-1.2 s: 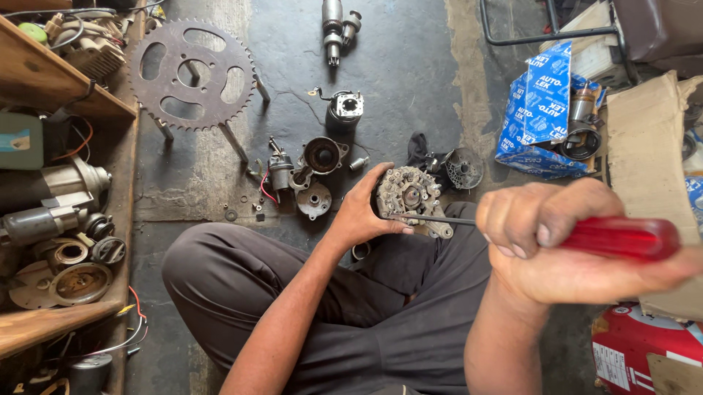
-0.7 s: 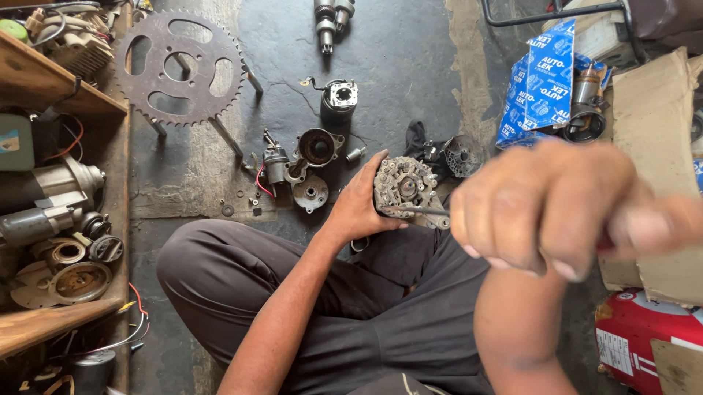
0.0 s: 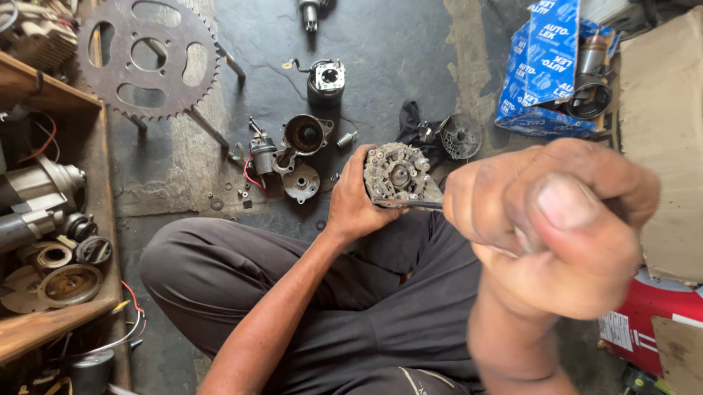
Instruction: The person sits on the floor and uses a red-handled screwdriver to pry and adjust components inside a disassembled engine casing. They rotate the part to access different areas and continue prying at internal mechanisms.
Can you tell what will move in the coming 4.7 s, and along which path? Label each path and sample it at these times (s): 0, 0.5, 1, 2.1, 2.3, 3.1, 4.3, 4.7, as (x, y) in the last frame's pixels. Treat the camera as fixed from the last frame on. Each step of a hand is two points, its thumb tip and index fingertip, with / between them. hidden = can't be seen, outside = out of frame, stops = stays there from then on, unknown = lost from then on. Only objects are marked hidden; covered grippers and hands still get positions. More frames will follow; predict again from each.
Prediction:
red-handled screwdriver: (433, 204) (645, 254) (514, 141) (401, 130) (403, 141) (577, 84) (454, 84) (403, 106)
left hand: (405, 207)/(371, 146) (412, 196)/(361, 147) (418, 202)/(367, 147) (411, 209)/(369, 157) (412, 199)/(365, 154) (433, 204)/(372, 186) (414, 214)/(377, 144) (414, 214)/(378, 150)
right hand: (547, 205)/(544, 228) outside/(606, 218) (649, 137)/(515, 135) (547, 144)/(520, 178) (559, 106)/(494, 153) outside/(603, 81) (607, 45)/(510, 106) (529, 67)/(497, 133)

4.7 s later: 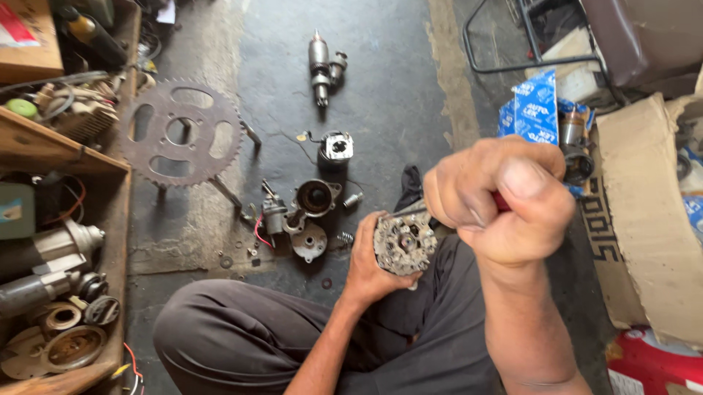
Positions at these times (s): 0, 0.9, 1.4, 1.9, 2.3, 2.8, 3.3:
red-handled screwdriver: (420, 211) (578, 263) (547, 302) (417, 369) outside stops
left hand: (418, 274)/(383, 212) (409, 257)/(386, 202) (416, 274)/(390, 202) (416, 273)/(385, 202) (410, 274)/(381, 204) (412, 270)/(383, 204) (415, 269)/(386, 205)
right hand: (519, 171)/(496, 217) outside outside/(649, 333) (428, 378)/(421, 369) (441, 283)/(442, 268) (409, 246)/(413, 223) (408, 238)/(417, 233)

